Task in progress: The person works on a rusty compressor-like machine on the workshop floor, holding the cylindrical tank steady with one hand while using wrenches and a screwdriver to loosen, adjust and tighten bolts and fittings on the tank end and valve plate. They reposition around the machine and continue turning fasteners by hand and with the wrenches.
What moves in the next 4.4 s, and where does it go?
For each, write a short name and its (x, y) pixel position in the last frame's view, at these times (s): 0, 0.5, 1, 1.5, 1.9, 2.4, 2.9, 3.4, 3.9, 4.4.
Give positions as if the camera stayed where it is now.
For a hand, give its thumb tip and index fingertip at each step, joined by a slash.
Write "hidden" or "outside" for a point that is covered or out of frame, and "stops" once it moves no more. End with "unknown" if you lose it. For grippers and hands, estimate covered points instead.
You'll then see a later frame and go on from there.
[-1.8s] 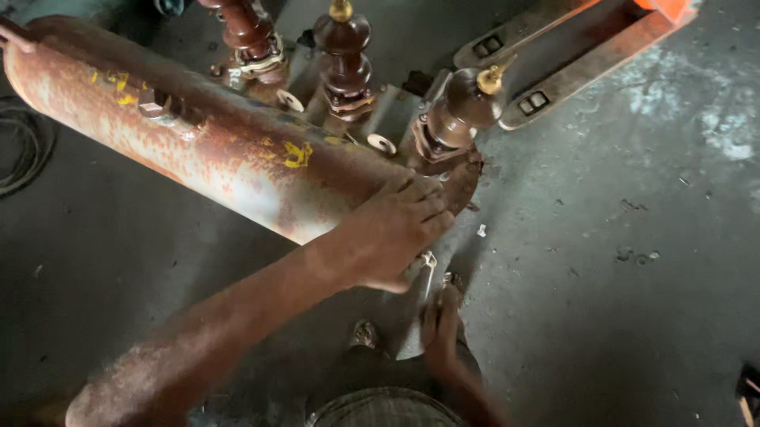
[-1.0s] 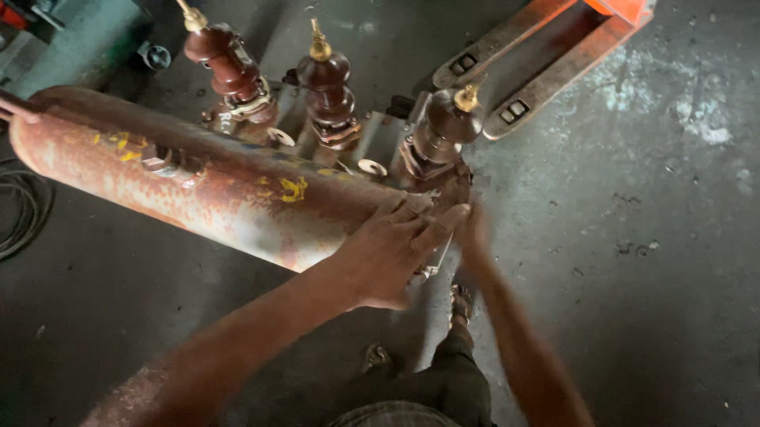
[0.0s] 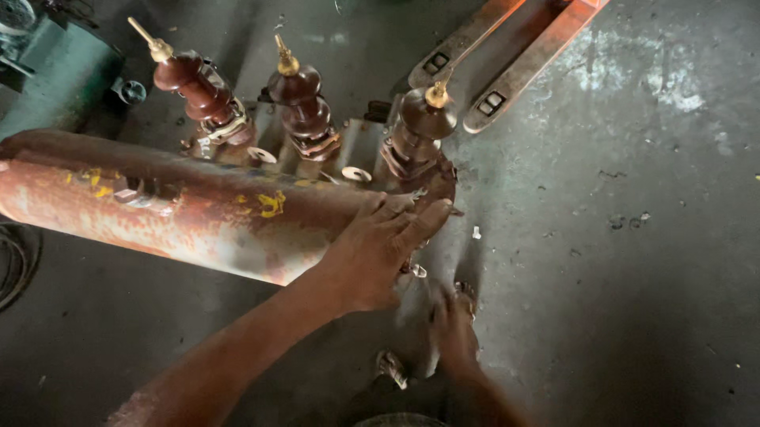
long silver offset ring wrench: (429, 311) (432, 221) (417, 336) (431, 220) (404, 343) (428, 236) (406, 254) (400, 338) (424, 221) (390, 345)
left hand: (402, 276)/(443, 197) (399, 285)/(433, 198) (407, 279)/(445, 208) (399, 272)/(428, 188) (402, 278)/(426, 193) (395, 273)/(422, 189) (400, 271)/(423, 185) (395, 274)/(415, 191) (394, 269)/(416, 185) (393, 273)/(414, 193)
right hand: (426, 298)/(436, 268) (440, 172)/(441, 135) (419, 361)/(417, 344) (437, 152)/(436, 133) (406, 373)/(406, 352) (431, 198)/(435, 185) (415, 244)/(406, 243) (411, 366)/(412, 351) (433, 146)/(432, 130) (392, 382)/(382, 363)

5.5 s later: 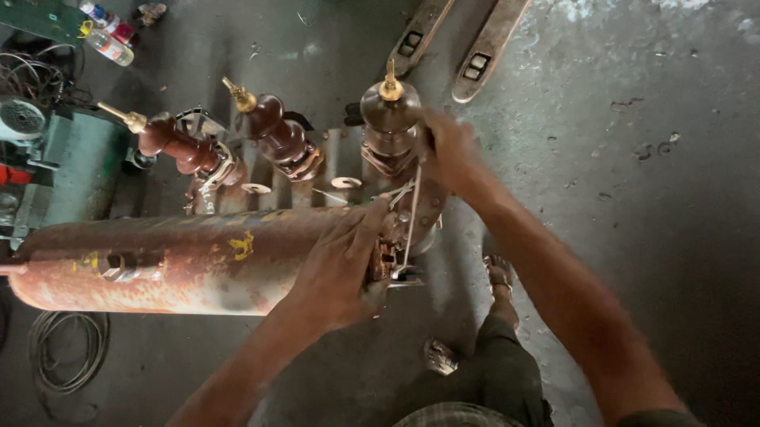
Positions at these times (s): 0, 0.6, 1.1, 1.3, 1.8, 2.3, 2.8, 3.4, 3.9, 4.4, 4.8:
long silver offset ring wrench: (413, 213) hidden hidden hidden (410, 279) (399, 267) (393, 259) (401, 352) (410, 220) (403, 226) (396, 222)
left hand: (377, 275)/(377, 194) (379, 276)/(388, 204) (378, 287)/(390, 221) (378, 285)/(389, 228) (373, 310)/(392, 246) (382, 294)/(396, 244) (384, 296)/(399, 244) (369, 293)/(394, 227) (379, 288)/(391, 218) (389, 296)/(393, 251) (397, 281)/(389, 250)
right hand: (420, 157)/(414, 146) (487, 426)/outside (529, 406)/(508, 418) (484, 377)/(475, 386) (421, 257)/(426, 248) (409, 264)/(408, 234) (406, 261)/(398, 238) (401, 371)/(399, 364) (426, 145)/(422, 162) (420, 156)/(419, 167) (402, 166)/(402, 180)

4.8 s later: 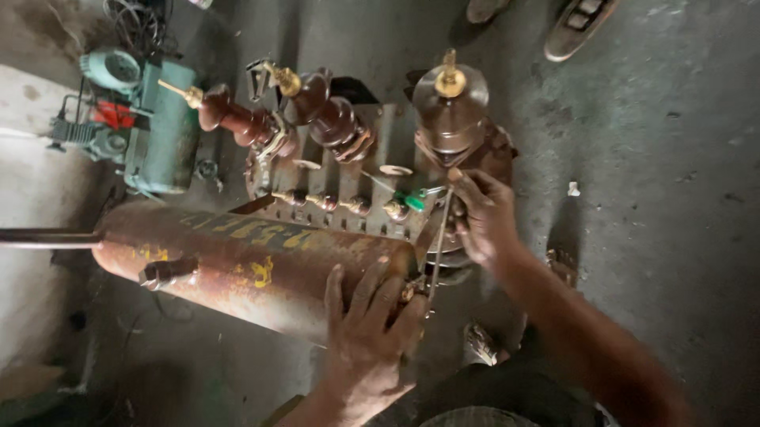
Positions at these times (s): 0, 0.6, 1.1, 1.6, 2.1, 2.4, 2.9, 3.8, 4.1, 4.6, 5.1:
long silver offset ring wrench: (442, 240) (435, 271) (437, 326) (420, 357) (424, 358) (396, 371) (400, 282) (515, 296) (462, 289) (484, 250) (443, 236)
left hand: (427, 326)/(421, 293) (420, 329)/(416, 290) (415, 329)/(424, 279) (400, 325)/(429, 275) (403, 321)/(431, 270) (407, 345)/(432, 284) (411, 328)/(405, 252) (486, 320)/(503, 307) (472, 295)/(472, 268) (471, 278)/(476, 256) (459, 261)/(463, 254)
right hand: (457, 174)/(456, 189) (441, 250)/(440, 237) (441, 323)/(438, 332) (414, 367)/(402, 410) (416, 370)/(412, 379) (380, 396)/(385, 374) (367, 206)/(366, 197) (673, 250)/(570, 271) (502, 272)/(492, 254) (522, 232)/(492, 207) (471, 219)/(434, 203)

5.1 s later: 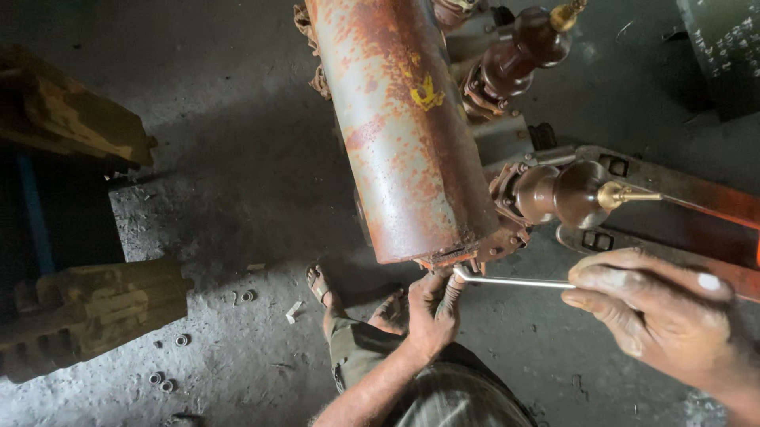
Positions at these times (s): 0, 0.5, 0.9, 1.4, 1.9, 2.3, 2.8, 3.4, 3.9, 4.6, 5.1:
long silver offset ring wrench: (540, 283) (533, 268) (520, 266) (514, 265) (517, 275) (484, 260) (487, 333) (509, 323) (492, 293) (521, 279) (518, 289)
left hand: (463, 274)/(464, 272) (463, 274)/(461, 271) (455, 274)/(455, 268) (455, 272)/(456, 269) (455, 272)/(456, 269) (453, 270)/(454, 267) (460, 317)/(460, 306) (456, 331)/(457, 324) (430, 295)/(431, 280) (453, 273)/(447, 263) (453, 279)/(448, 277)
right hand: (569, 303)/(581, 273) (582, 284)/(573, 253) (557, 271)/(545, 250) (543, 265)/(548, 251) (544, 278)/(550, 262) (494, 258)/(490, 252) (507, 353)/(500, 363) (510, 333)/(497, 335) (511, 305)/(510, 300) (537, 294)/(556, 272) (547, 305)/(556, 282)

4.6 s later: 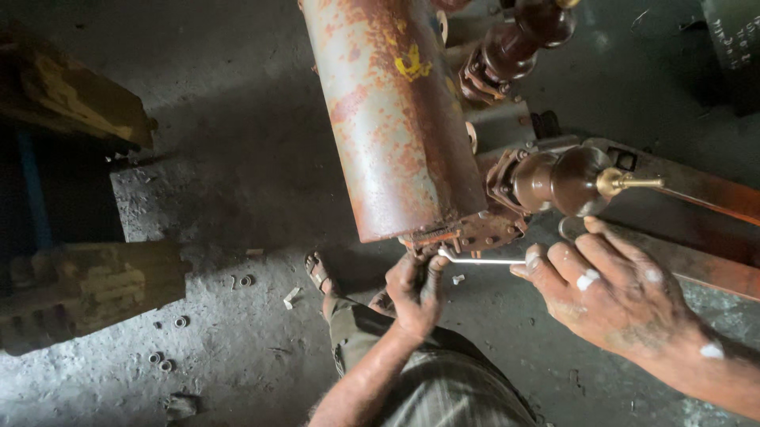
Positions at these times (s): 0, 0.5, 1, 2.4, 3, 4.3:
long silver offset ring wrench: (508, 261) (506, 272) (502, 267) (474, 183) (481, 236) (494, 257)
left hand: (443, 256)/(437, 246) (443, 262)/(438, 260) (445, 266)/(435, 267) (416, 254)/(420, 260) (414, 262)/(442, 251) (421, 248)/(437, 246)
right hand: (524, 276)/(544, 255) (534, 288)/(544, 266) (509, 264)/(519, 259) (480, 191)/(477, 171) (484, 246)/(476, 240) (494, 261)/(492, 253)

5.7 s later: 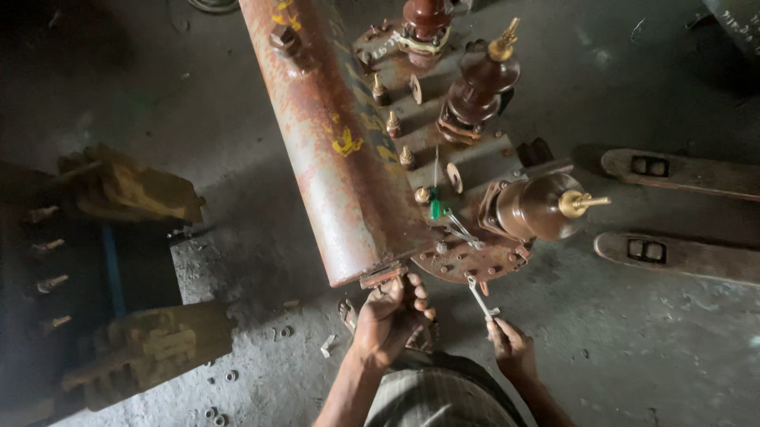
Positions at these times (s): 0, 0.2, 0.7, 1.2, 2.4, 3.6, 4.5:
long silver offset ring wrench: (487, 311) (487, 310) (490, 302) (481, 289) (479, 285) (472, 242) (453, 223)
left hand: (396, 284)/(410, 284) (414, 281)/(412, 282) (410, 281)/(416, 285) (391, 282)/(406, 279) (390, 284)/(409, 280) (390, 300)/(403, 294) (374, 349)/(385, 346)
right hand: (488, 317)/(486, 309) (491, 317)/(489, 314) (498, 313)/(497, 309) (489, 296)/(484, 292) (488, 294)/(483, 290) (472, 248)/(472, 238) (476, 250)/(475, 235)

